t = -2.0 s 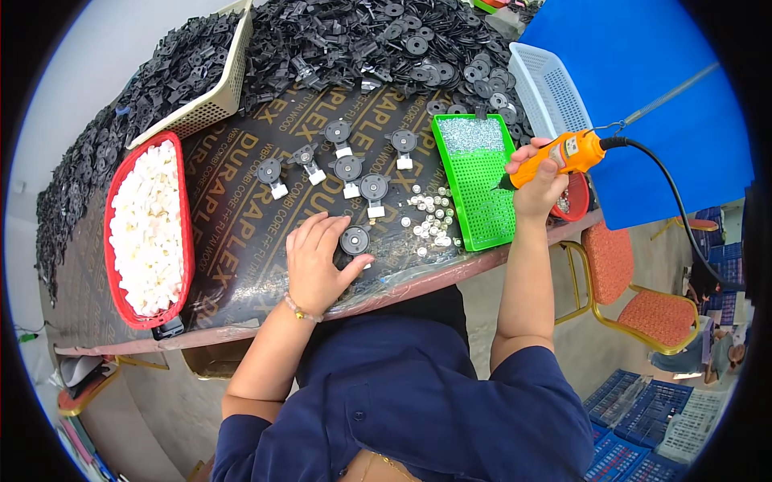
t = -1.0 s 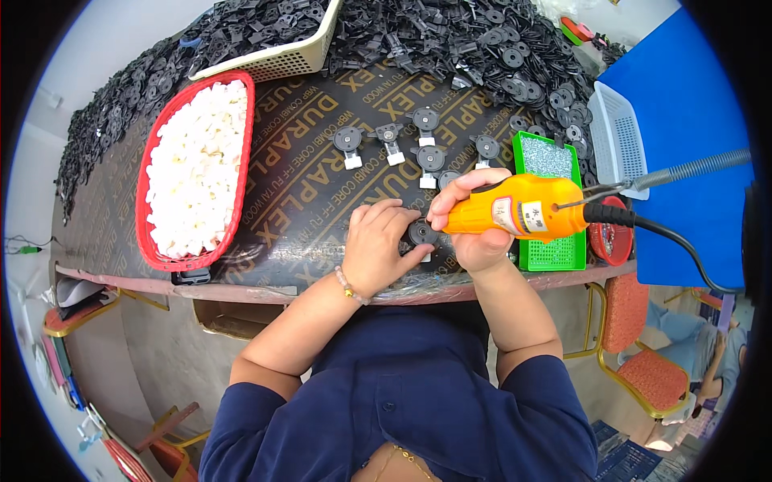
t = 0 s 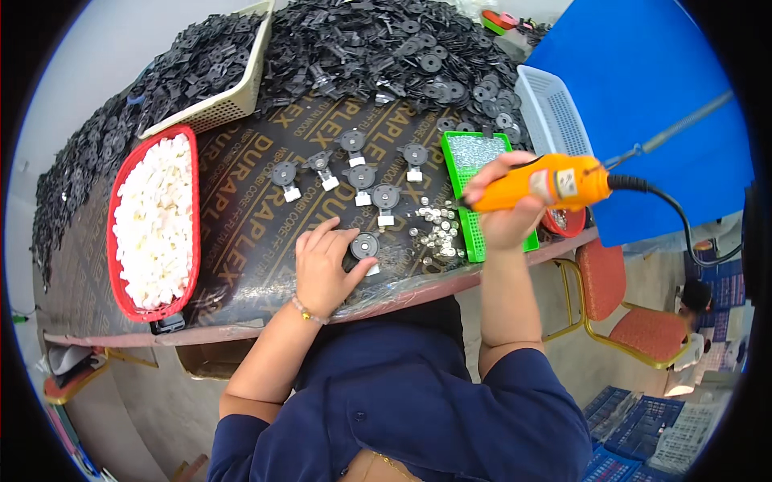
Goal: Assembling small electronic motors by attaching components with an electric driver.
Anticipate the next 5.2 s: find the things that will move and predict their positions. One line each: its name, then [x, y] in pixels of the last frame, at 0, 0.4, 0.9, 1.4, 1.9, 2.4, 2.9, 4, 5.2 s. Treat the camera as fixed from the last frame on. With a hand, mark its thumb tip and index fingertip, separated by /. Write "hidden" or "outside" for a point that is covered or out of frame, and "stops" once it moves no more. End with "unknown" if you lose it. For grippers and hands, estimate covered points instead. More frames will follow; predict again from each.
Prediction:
orange electric screwdriver: [539, 184] [558, 172] [571, 180] [457, 222] [435, 233] [504, 200] [554, 190] [462, 210] [431, 218]
black round motor with white connector: [364, 247] [369, 245] [369, 246] [371, 245] [369, 246] [335, 281] hidden hidden hidden
black round motor with white connector: [283, 175] [283, 175] [283, 175] [283, 175] [283, 175] [283, 175] [283, 175] [357, 251] [360, 252]
left hand: [371, 261]/[357, 234] [375, 261]/[362, 227] [374, 262]/[361, 228] [375, 261]/[364, 230] [373, 262]/[364, 231] [341, 297]/[331, 266] [246, 311]/[237, 280] [364, 267]/[355, 236] [366, 266]/[358, 237]
right hand: [539, 210]/[505, 153] [553, 177]/[539, 157] [573, 184]/[554, 158] [451, 263]/[407, 200] [422, 271]/[389, 219] [515, 232]/[453, 176] [557, 200]/[535, 170] [460, 248]/[416, 184] [421, 258]/[385, 199]

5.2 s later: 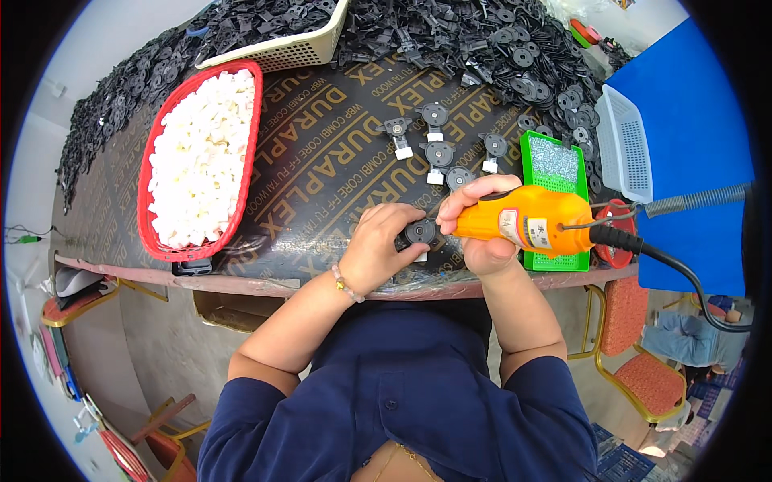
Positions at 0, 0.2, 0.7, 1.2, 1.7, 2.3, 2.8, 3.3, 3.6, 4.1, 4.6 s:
orange electric screwdriver: [522, 221] [523, 222] [523, 224] [511, 222] [619, 213] [625, 222] [629, 222] [582, 246] [556, 241] [552, 244] [550, 245]
right hand: [508, 261]/[473, 187] [510, 264]/[473, 187] [510, 264]/[472, 189] [480, 262]/[460, 194] [610, 231]/[583, 178] [618, 229]/[607, 199] [627, 228]/[613, 200] [583, 288]/[537, 206] [558, 289]/[501, 205] [553, 296]/[501, 209] [551, 296]/[500, 207]

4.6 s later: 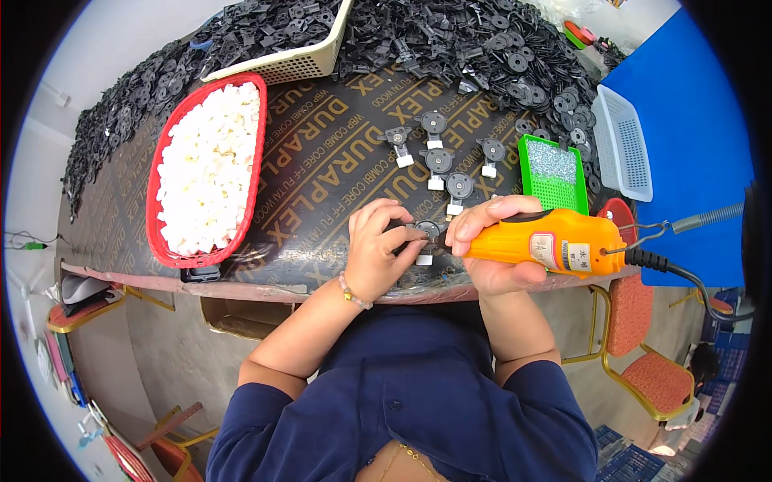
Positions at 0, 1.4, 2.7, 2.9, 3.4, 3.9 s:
orange electric screwdriver: [545, 242] [540, 224] [531, 222] [526, 219] [500, 227] [630, 203]
left hand: [417, 245]/[419, 236] [432, 258]/[425, 218] [430, 250]/[422, 218] [431, 258]/[424, 220] [433, 256]/[427, 224] [431, 253]/[422, 219]
right hand: [548, 291]/[496, 208] [539, 263]/[485, 199] [530, 259]/[483, 192] [521, 252]/[476, 190] [475, 258]/[447, 204] [625, 210]/[611, 177]

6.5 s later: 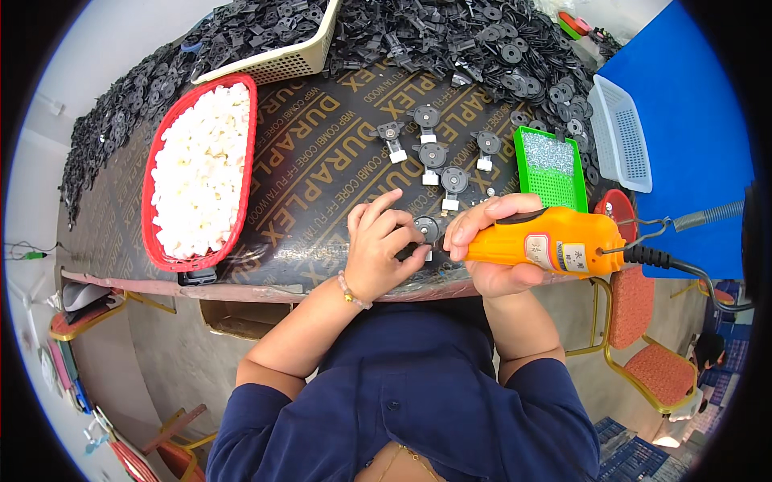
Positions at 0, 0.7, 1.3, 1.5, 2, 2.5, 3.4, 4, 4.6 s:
orange electric screwdriver: [544, 242] [504, 233] [644, 239] [630, 227] [632, 212] [629, 208] [528, 218] [598, 211] [625, 201]
black round motor with white connector: [432, 155] [432, 155] [432, 155] [432, 155] [414, 177] [414, 238] [428, 240] stops
left hand: [421, 249]/[419, 238] [425, 246]/[425, 216] [279, 299]/[273, 258] [386, 219]/[387, 191] [411, 190]/[413, 175] [412, 254]/[415, 219] [428, 259]/[425, 223] [427, 260]/[426, 225] [430, 261]/[425, 219]
right hand: [545, 288]/[495, 208] [482, 275]/[454, 211] [658, 273]/[634, 197] [641, 254]/[614, 189] [634, 221]/[619, 189] [627, 214]/[614, 187] [516, 260]/[481, 191] [599, 241]/[558, 169] [622, 203]/[610, 179]

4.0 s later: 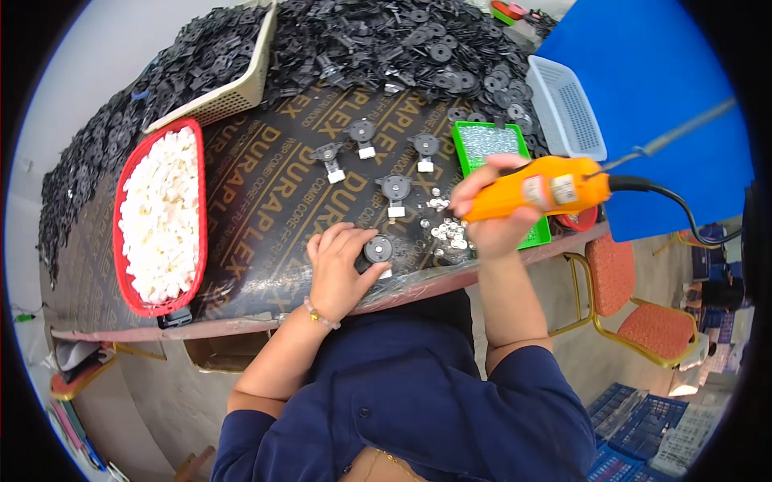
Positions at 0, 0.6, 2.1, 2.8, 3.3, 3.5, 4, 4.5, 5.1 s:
orange electric screwdriver: [537, 189] [574, 173] [456, 212] [547, 194] [589, 187] [536, 218] [467, 226] [453, 243] [559, 195]
black round motor with white connector: [378, 249] [383, 247] [380, 248] [383, 246] [381, 246] [379, 247] [377, 248] [376, 249] [261, 347]
right hand: [541, 219]/[490, 157] [569, 177]/[557, 156] [436, 254]/[398, 198] unknown

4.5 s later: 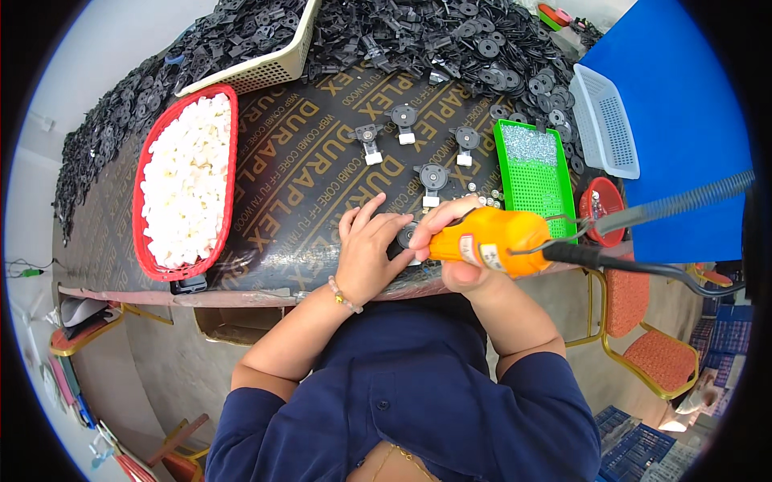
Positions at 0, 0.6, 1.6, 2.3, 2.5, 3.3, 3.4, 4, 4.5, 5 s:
orange electric screwdriver: [491, 241] [598, 208] [615, 188] [617, 193] [625, 215] [491, 217] [482, 220] [615, 175] [611, 185] [611, 183]
black round motor with white connector: [408, 237] [273, 323] hidden hidden hidden hidden hidden hidden hidden hidden
black round motor with white connector: [433, 178] [433, 178] [418, 205] [402, 237] stops
left hand: [410, 252]/[409, 220] [274, 343]/[279, 303] [418, 220]/[422, 205] [403, 256]/[401, 220] [406, 254]/[403, 221] [410, 255]/[406, 221] [411, 253]/[406, 222] [409, 251]/[405, 219] stops
right hand: [467, 280]/[437, 220] [603, 244]/[552, 174] [610, 194]/[597, 167] [617, 200]/[602, 171] [631, 236]/[606, 177] [470, 254]/[440, 191] [455, 261]/[431, 199] [610, 180]/[598, 157] [609, 190]/[596, 164] [609, 187]/[597, 163]

